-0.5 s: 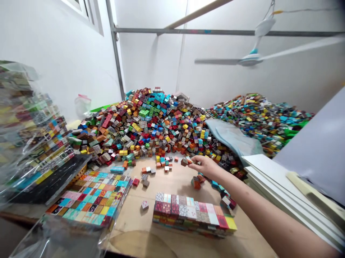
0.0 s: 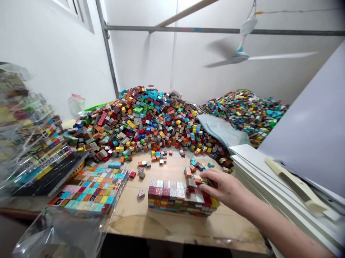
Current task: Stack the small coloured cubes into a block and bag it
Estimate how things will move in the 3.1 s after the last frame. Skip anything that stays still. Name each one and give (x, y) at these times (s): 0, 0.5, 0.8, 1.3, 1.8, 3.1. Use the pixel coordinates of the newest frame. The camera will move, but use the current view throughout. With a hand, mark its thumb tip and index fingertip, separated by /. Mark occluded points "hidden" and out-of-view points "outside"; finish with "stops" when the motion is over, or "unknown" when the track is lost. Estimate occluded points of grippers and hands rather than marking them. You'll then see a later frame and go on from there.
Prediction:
short strip of brown and white cubes: (196, 183) (194, 189) (192, 187) (190, 186) (197, 188) (192, 187)
right hand: (201, 183)/(200, 183) (192, 197)/(189, 175) (188, 191)/(184, 185) (192, 191)/(186, 177) (214, 197)/(210, 178) (197, 190)/(192, 182)

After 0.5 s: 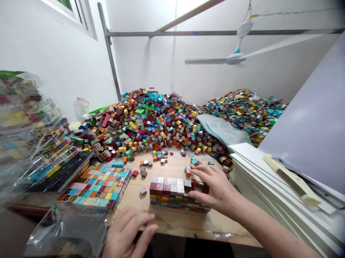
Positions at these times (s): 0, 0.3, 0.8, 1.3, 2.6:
left hand: (156, 221)/(158, 208) (180, 202)/(177, 174) (182, 204)/(184, 184) (180, 200)/(184, 183) (180, 195)/(185, 183)
right hand: (192, 192)/(189, 172) (188, 187)/(184, 182) (191, 188)/(186, 174) (213, 193)/(209, 175) (196, 186)/(192, 179)

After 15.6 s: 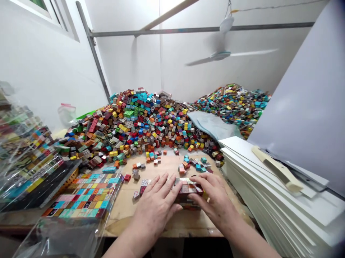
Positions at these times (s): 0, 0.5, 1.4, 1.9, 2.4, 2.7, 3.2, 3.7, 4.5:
dark speckled cube piece: hidden hidden hidden hidden hidden (211, 164) (208, 184) (203, 185) (203, 185)
left hand: (181, 205)/(182, 182) (177, 203)/(186, 185) (175, 198)/(186, 184) (174, 196)/(187, 184) (172, 195)/(187, 185) (176, 195)/(187, 184) (178, 196)/(186, 184) (177, 196)/(186, 185) (168, 195)/(171, 175)
right hand: (193, 190)/(192, 180) (224, 189)/(218, 184) (209, 181)/(207, 173) (203, 165)/(207, 163) (202, 161)/(204, 160) (207, 163)/(207, 162) (214, 189)/(203, 174) (211, 196)/(205, 170) (203, 199)/(199, 176)

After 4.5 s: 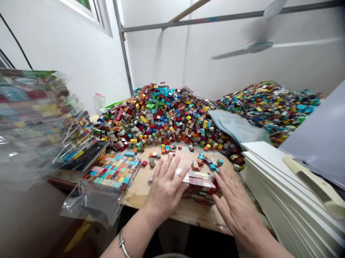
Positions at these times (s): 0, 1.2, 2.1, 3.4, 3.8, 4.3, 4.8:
multicoloured block of stacked cubes: (189, 184) (189, 184) (189, 184) (180, 180) (182, 181) (183, 181) (184, 183)
left hand: (184, 183)/(188, 166) (193, 185)/(196, 170) (194, 190)/(198, 171) (160, 191)/(154, 179) (165, 195)/(160, 179) stops
right hand: (217, 194)/(217, 172) (222, 202)/(225, 178) (222, 226)/(213, 199) (219, 222)/(216, 197) (219, 221)/(217, 196) (223, 216)/(221, 193) (226, 210)/(223, 187)

